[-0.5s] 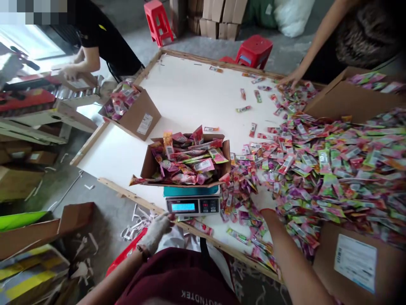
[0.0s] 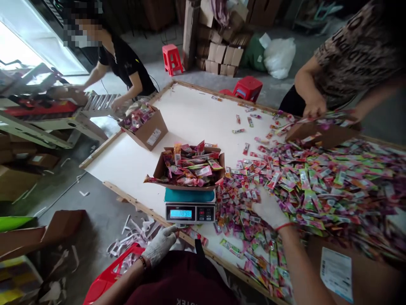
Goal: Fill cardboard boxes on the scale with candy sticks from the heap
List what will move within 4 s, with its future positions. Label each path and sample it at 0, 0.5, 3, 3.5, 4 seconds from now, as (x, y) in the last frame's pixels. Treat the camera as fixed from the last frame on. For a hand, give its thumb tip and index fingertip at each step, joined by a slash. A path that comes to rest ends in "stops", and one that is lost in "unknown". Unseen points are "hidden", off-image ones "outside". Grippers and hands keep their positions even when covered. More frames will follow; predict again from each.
open cardboard box of candy sticks: (189, 168) (189, 168) (189, 168) (194, 169) (139, 153)
left hand: (179, 233)/(182, 233) (177, 233)/(180, 232) (138, 163)/(142, 163) (168, 170)/(166, 170) (117, 163)/(118, 166)
right hand: (247, 201)/(252, 183) (231, 178)/(228, 172) unknown

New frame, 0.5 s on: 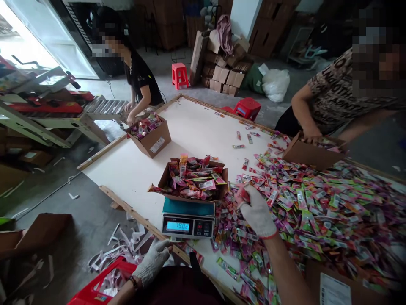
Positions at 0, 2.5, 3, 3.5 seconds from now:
open cardboard box of candy sticks: (192, 180) (192, 180) (197, 181) (143, 161)
left hand: (174, 249)/(177, 248) (146, 171)/(148, 171) (172, 180)/(170, 180) (121, 169)/(120, 172)

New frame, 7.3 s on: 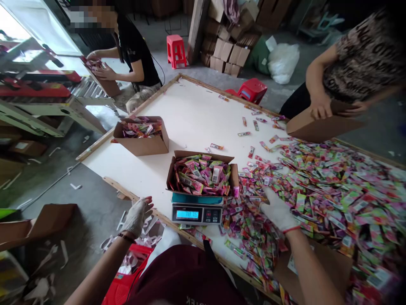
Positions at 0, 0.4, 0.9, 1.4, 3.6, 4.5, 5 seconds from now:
open cardboard box of candy sticks: (314, 271) (314, 271) (314, 271) (314, 271) (314, 271) (327, 303) (262, 238)
handful of candy sticks: hidden hidden (216, 165) (285, 168) (174, 192) hidden hidden
left hand: (150, 199)/(152, 197) (152, 200)/(155, 198) (156, 202)/(158, 201) (160, 200)/(162, 199) unknown
right hand: (258, 200)/(258, 187) (223, 175)/(219, 175) (216, 173)/(216, 169) (254, 172)/(265, 175) (175, 182)/(173, 181) unknown

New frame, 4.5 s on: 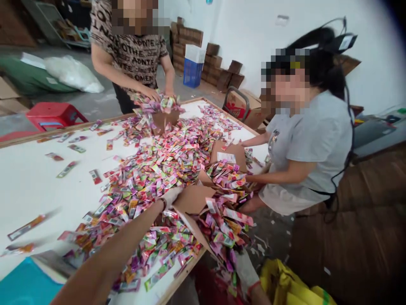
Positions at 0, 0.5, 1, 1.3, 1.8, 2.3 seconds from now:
open cardboard box of candy sticks: (209, 220) (130, 271) outside outside stops

